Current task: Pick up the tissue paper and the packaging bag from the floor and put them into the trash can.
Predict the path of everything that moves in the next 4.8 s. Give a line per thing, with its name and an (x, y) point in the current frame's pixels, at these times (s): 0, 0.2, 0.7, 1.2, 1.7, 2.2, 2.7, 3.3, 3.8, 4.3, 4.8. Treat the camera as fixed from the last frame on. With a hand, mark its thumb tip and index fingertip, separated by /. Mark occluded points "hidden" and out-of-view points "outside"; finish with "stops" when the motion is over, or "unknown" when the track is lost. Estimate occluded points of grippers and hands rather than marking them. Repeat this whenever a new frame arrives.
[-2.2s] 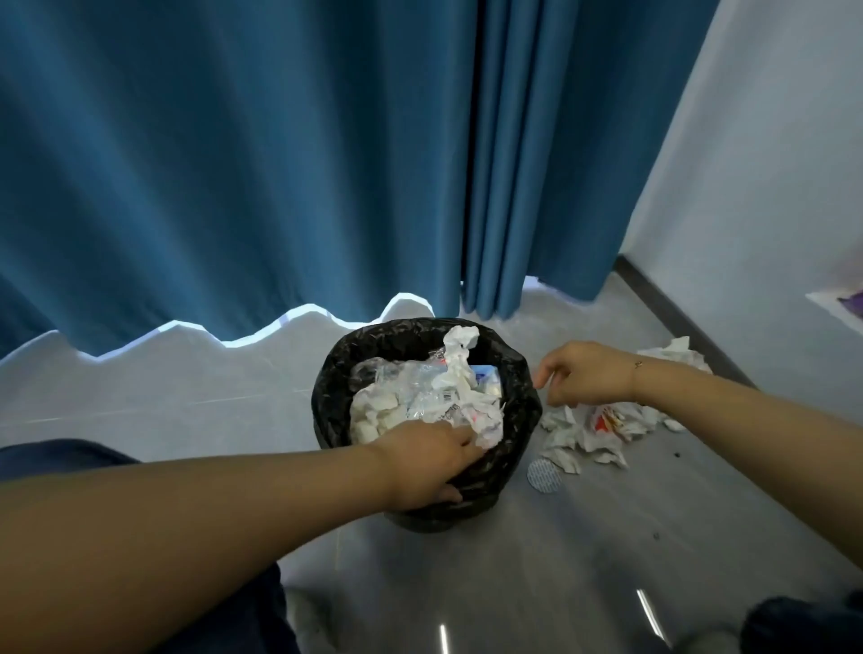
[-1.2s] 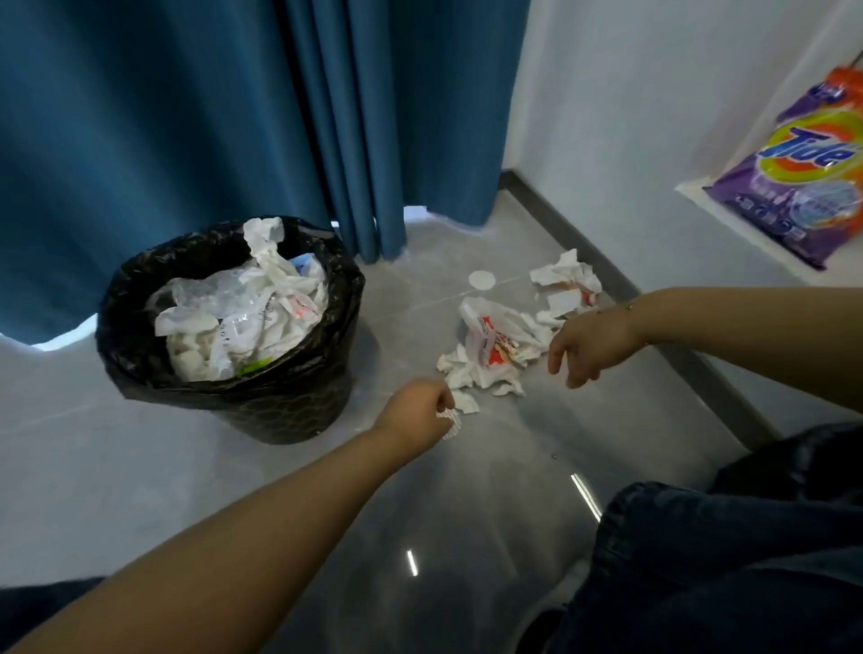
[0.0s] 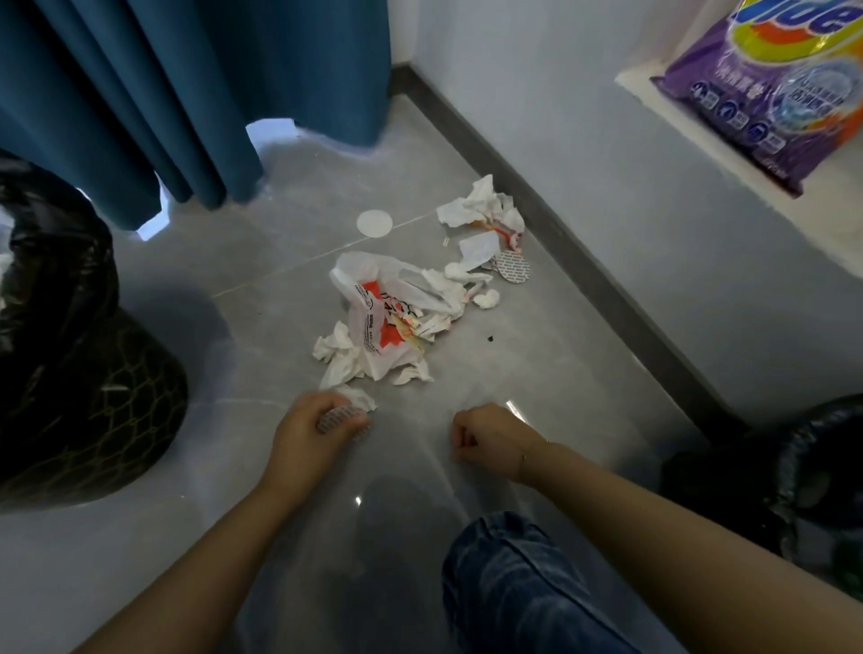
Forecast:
printed round seal: (336, 418) (360, 379) (349, 427) (353, 453) (217, 423) outside outside outside outside hidden hidden
crumpled white tissue: (338, 355) (344, 341) (346, 408) (293, 405) (205, 400) outside outside outside outside hidden hidden
small twisted white tissue: (411, 372) (411, 372) (411, 372) (397, 405) (310, 376) outside outside outside outside hidden hidden
crumpled tissue with orange wrapper: (483, 209) (483, 209) (483, 209) (483, 209) (483, 209) (483, 209) (483, 209) (483, 209) (483, 209) (483, 209) (464, 208)
left hand: (363, 420)/(355, 412) (384, 382)/(371, 373) (365, 424)/(347, 385) (364, 453)/(358, 440) (203, 409)/(219, 400) outside outside outside (261, 357)/(292, 329) (378, 241)/(382, 223) (384, 224)/(369, 205)
right hand: (453, 451)/(456, 448) (446, 450)/(450, 450) (431, 405)/(441, 371) (417, 418)/(403, 417) (343, 388)/(338, 381) outside outside outside (451, 230)/(454, 241) (492, 251)/(492, 255) (460, 207)/(481, 187)

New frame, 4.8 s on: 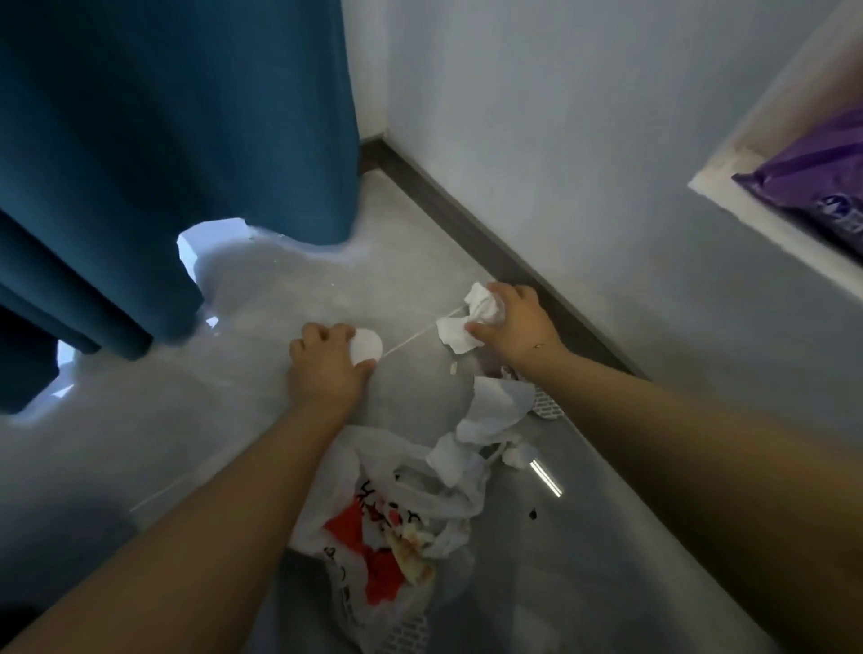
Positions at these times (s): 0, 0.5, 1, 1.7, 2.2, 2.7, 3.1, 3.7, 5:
plain white round seal: (364, 347) (376, 364) (401, 399) outside hidden hidden hidden hidden hidden
crumpled tissue with orange wrapper: (471, 320) (475, 369) (532, 424) outside outside outside outside outside outside
printed round seal: (405, 635) (405, 635) (405, 635) (405, 635) (405, 635) (405, 635) (405, 635) outside hidden
printed round seal: (545, 403) (545, 403) (545, 403) (545, 403) (545, 403) (545, 403) (545, 403) (545, 403) (588, 476)
left hand: (370, 357)/(347, 330) (384, 387)/(360, 355) (390, 384)/(385, 389) outside outside outside outside outside outside
right hand: (467, 324)/(488, 290) (483, 366)/(484, 354) (529, 429)/(529, 411) outside outside (530, 640)/(505, 649) outside/(485, 648) outside (598, 481)/(626, 489)

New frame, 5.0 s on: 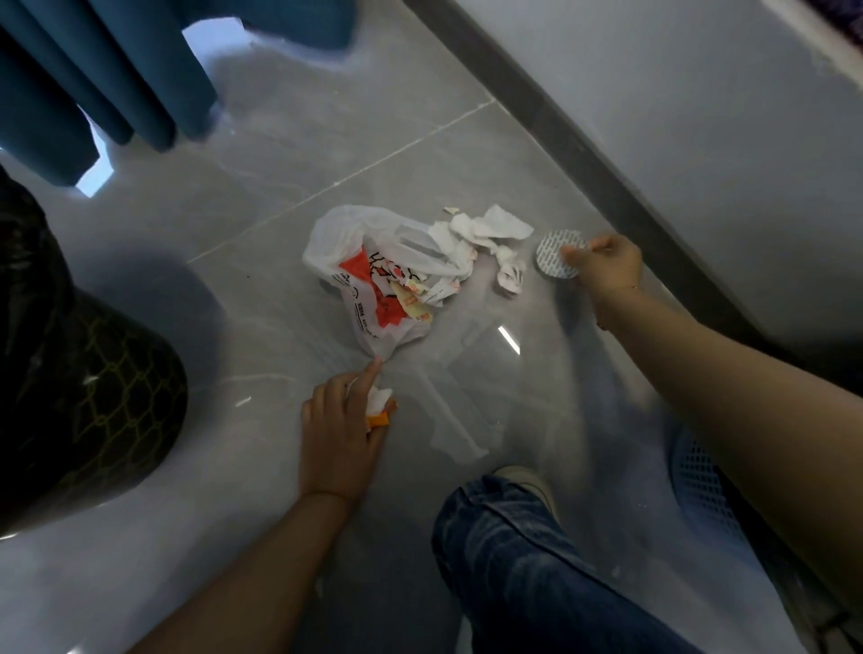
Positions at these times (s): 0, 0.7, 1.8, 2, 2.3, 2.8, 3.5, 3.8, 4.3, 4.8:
printed round seal: hidden hidden (466, 214) hidden outside hidden hidden hidden hidden hidden
printed round seal: (558, 253) hidden (469, 207) hidden outside outside stops
small white tissue wad: (510, 272) (502, 262) (424, 386) (424, 386) (424, 386) (424, 386) (424, 386) (411, 393) hidden hidden
left hand: (389, 399)/(373, 357) (389, 398)/(376, 358) (55, 323)/(1, 243) outside outside outside outside (71, 407)/(131, 332) outside unknown
right hand: (565, 250)/(586, 249) (476, 271)/(513, 253) (308, 190)/(321, 203) unknown

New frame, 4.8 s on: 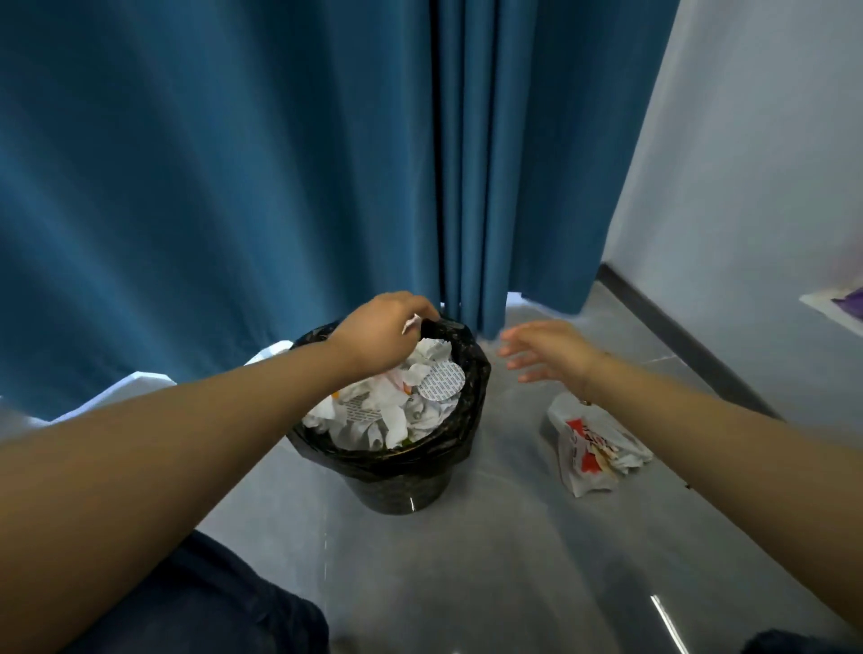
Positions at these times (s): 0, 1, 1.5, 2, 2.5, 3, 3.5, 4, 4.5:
white plastic bag with red print: (591, 442) (603, 416) (601, 367) (557, 346) (554, 371) (561, 342) (473, 300) (414, 364) (409, 371)
left hand: (414, 319)/(436, 313) (484, 327)/(497, 327) (562, 329)/(563, 390) (558, 351)/(555, 312) (568, 350)/(578, 329) (557, 295)/(588, 330) (454, 310)/(458, 290) (424, 404)/(432, 367) (399, 448)/(439, 391)
right hand: (505, 336)/(501, 340) (615, 408)/(615, 406) (655, 310)/(630, 317) (618, 347)/(606, 335) (605, 337)/(598, 313) (609, 333)/(576, 334) (581, 332)/(555, 326) (499, 397)/(485, 383) (491, 434)/(450, 377)

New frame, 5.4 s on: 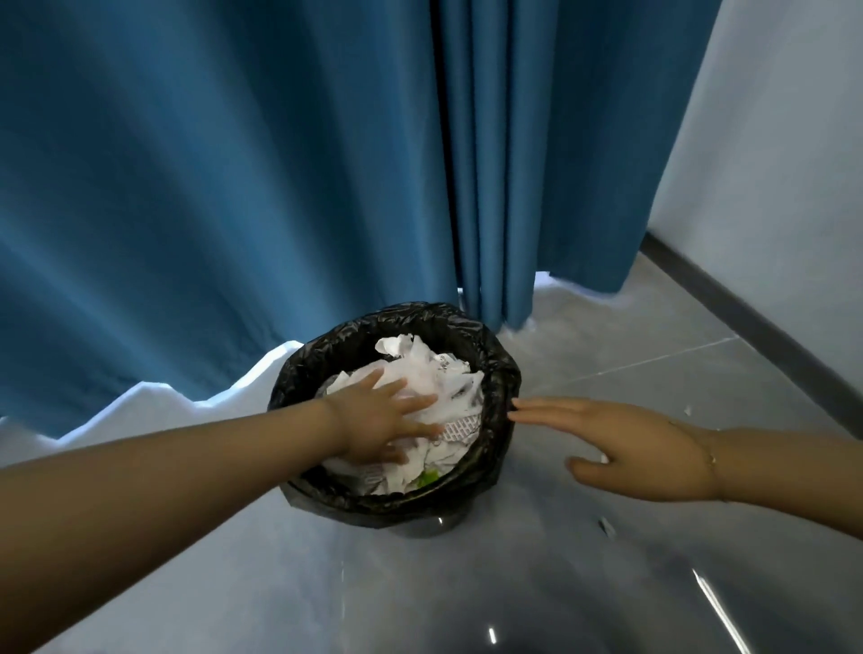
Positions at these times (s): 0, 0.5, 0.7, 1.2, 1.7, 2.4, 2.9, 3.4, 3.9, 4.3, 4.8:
long white tissue strip: (650, 436) (650, 436) (650, 436) (650, 436) (647, 430) (708, 486) (764, 557) (768, 537) (751, 511) (696, 439) (752, 488)
folded crumpled white tissue: (632, 463) (632, 463) (632, 463) (632, 463) (640, 498) hidden hidden (620, 475) (626, 479) (619, 480) (620, 470)
tiny white paper scrap: (607, 527) (607, 527) (607, 527) (607, 527) (607, 527) (607, 527) (624, 517) (606, 508) hidden hidden hidden
left hand: (411, 454)/(446, 421) (609, 482)/(621, 467) (621, 524)/(623, 494) (625, 510)/(619, 506) (639, 501)/(632, 508) (605, 436)/(621, 430) (648, 501)/(643, 487) (635, 497)/(631, 492) (638, 493)/(639, 491) (631, 488)/(627, 493) (640, 492)/(650, 480)
right hand: (561, 460)/(504, 410) (723, 493)/(693, 483) (721, 498)/(704, 488) (707, 457)/(695, 445) (679, 452)/(681, 426) (710, 478)/(704, 466) (765, 516)/(783, 555) (760, 500)/(767, 501) (741, 476)/(752, 482) (678, 404)/(687, 411) (738, 455)/(744, 466)

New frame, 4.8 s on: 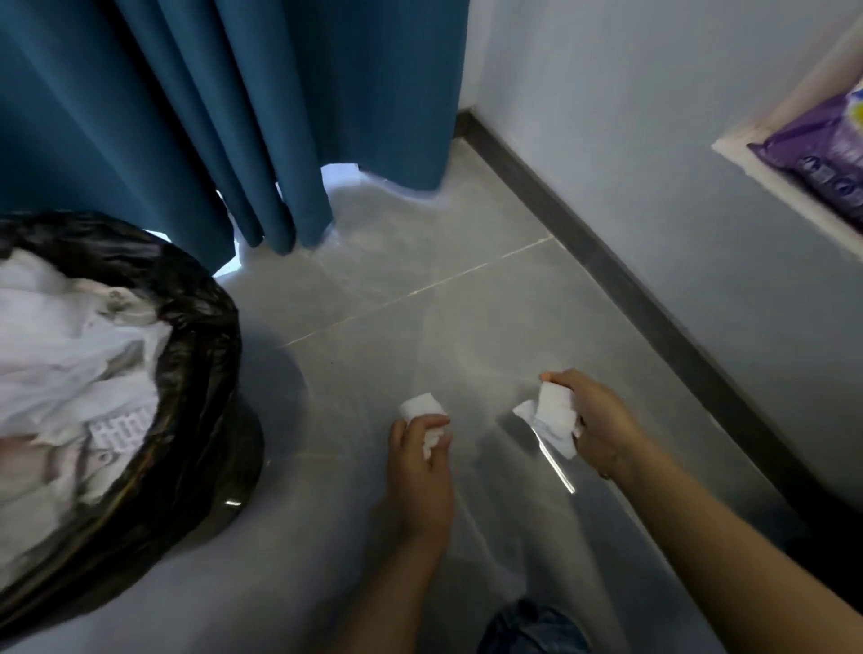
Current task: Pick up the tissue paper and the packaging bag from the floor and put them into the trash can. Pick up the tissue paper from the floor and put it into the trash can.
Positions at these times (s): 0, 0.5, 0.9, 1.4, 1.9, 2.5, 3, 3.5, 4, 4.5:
long white tissue strip: (550, 417) outside outside outside hidden hidden hidden hidden hidden hidden
folded crumpled white tissue: (423, 415) outside hidden hidden hidden hidden hidden hidden hidden hidden
left hand: (444, 437)/(451, 425) outside outside outside outside unknown
right hand: (540, 377)/(544, 392) (78, 192)/(46, 198) outside/(55, 323) (99, 204)/(100, 220) (64, 156)/(117, 183) unknown

